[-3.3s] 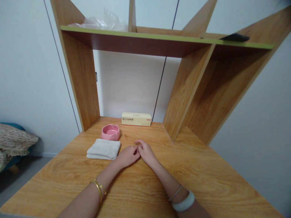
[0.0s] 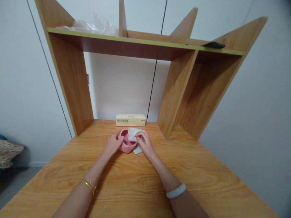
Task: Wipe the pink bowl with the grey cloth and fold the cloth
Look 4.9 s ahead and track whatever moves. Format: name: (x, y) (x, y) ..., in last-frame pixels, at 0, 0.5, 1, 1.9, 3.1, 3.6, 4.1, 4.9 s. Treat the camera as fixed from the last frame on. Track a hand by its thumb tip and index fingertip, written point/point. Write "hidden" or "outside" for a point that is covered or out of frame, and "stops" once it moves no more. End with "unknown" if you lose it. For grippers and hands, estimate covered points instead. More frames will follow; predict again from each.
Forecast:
pink bowl: (127, 141) (133, 143) (134, 134) (134, 134) (135, 140) (134, 138) (137, 133) (135, 139)
grey cloth: (136, 138) (140, 142) (141, 142) hidden (141, 144) stops
left hand: (122, 136)/(124, 132) (131, 141)/(131, 129) (137, 143)/(130, 133) (137, 144)/(130, 131) (135, 145)/(130, 131) (135, 146)/(130, 136) (136, 143)/(127, 130) (133, 144)/(129, 132)
right hand: (136, 137)/(135, 138) (137, 141)/(141, 132) (138, 138)/(140, 135) unknown

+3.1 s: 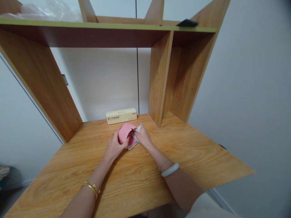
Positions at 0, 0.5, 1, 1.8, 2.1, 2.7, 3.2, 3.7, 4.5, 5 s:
pink bowl: (127, 134) (126, 133) (128, 127) (127, 134) (126, 129) (126, 133) (127, 134) (129, 126) (127, 129) (127, 133)
right hand: (133, 131)/(137, 122) (133, 130)/(138, 120) (134, 128)/(137, 120) (134, 131)/(139, 122) (132, 128)/(134, 122) (135, 130)/(139, 120) (135, 130)/(137, 119) (136, 126)/(138, 118) (136, 128)/(141, 118) (134, 130)/(139, 117)

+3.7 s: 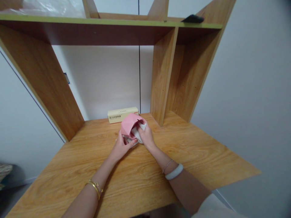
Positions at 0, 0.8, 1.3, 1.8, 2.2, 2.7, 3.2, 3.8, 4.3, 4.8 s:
pink bowl: (131, 125) (129, 128) (129, 132) (129, 128) (127, 132) (113, 125) (143, 118) (152, 127) stops
grey cloth: (139, 134) (138, 135) (139, 136) (137, 137) (137, 137) (132, 144) (132, 144) (132, 144) (127, 146) (150, 144)
left hand: (135, 139)/(126, 129) (131, 136)/(119, 123) (128, 140)/(122, 124) (131, 136)/(120, 123) (125, 134)/(121, 128) (109, 129)/(108, 132) (118, 130)/(122, 128) (128, 139)/(124, 142) (127, 135)/(129, 140) (132, 138)/(135, 145)
right hand: (138, 125)/(141, 117) (138, 127)/(143, 117) (136, 129)/(142, 116) (136, 128)/(141, 118) (137, 126)/(144, 116) (126, 128)/(128, 123) (150, 119)/(148, 119) (157, 122)/(160, 124) (127, 155)/(130, 139) (168, 137)/(166, 136)

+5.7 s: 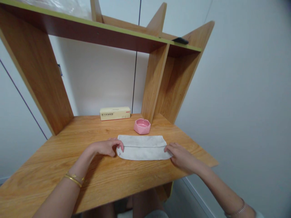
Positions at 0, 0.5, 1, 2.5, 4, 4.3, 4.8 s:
grey cloth: (143, 148) (143, 144) (146, 144) (145, 140) stops
left hand: (114, 158)/(122, 153) (123, 140)/(119, 141) (140, 150)/(146, 148) (114, 135)/(116, 140) (112, 133)/(113, 133) stops
right hand: (174, 158)/(165, 154) (164, 142)/(167, 144) (162, 143)/(165, 143) (151, 140)/(157, 138) (112, 140)/(109, 135) stops

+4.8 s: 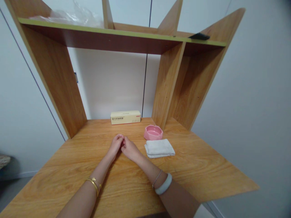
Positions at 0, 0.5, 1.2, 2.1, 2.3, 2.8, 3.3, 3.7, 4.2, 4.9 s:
left hand: (124, 140)/(123, 140) (124, 140)/(124, 140) (124, 139)/(124, 140) (124, 139)/(123, 140) (124, 139)/(123, 140) (124, 140)/(124, 140) (124, 140)/(124, 140) (124, 140)/(123, 140) (124, 140)/(123, 140) (130, 141)/(131, 142)
right hand: (122, 147)/(120, 141) (122, 147)/(120, 142) (122, 147)/(120, 141) (123, 147)/(120, 140) (123, 147)/(120, 140) (123, 147)/(120, 141) (123, 148)/(120, 140) (123, 148)/(120, 141) (123, 147)/(120, 141) (134, 141)/(137, 131)

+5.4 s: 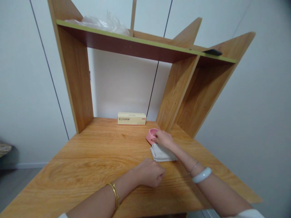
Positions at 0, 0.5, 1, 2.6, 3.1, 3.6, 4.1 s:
pink bowl: (153, 136) (131, 134) (107, 132) stops
grey cloth: (163, 154) (163, 154) (163, 154) (109, 146) (100, 149) stops

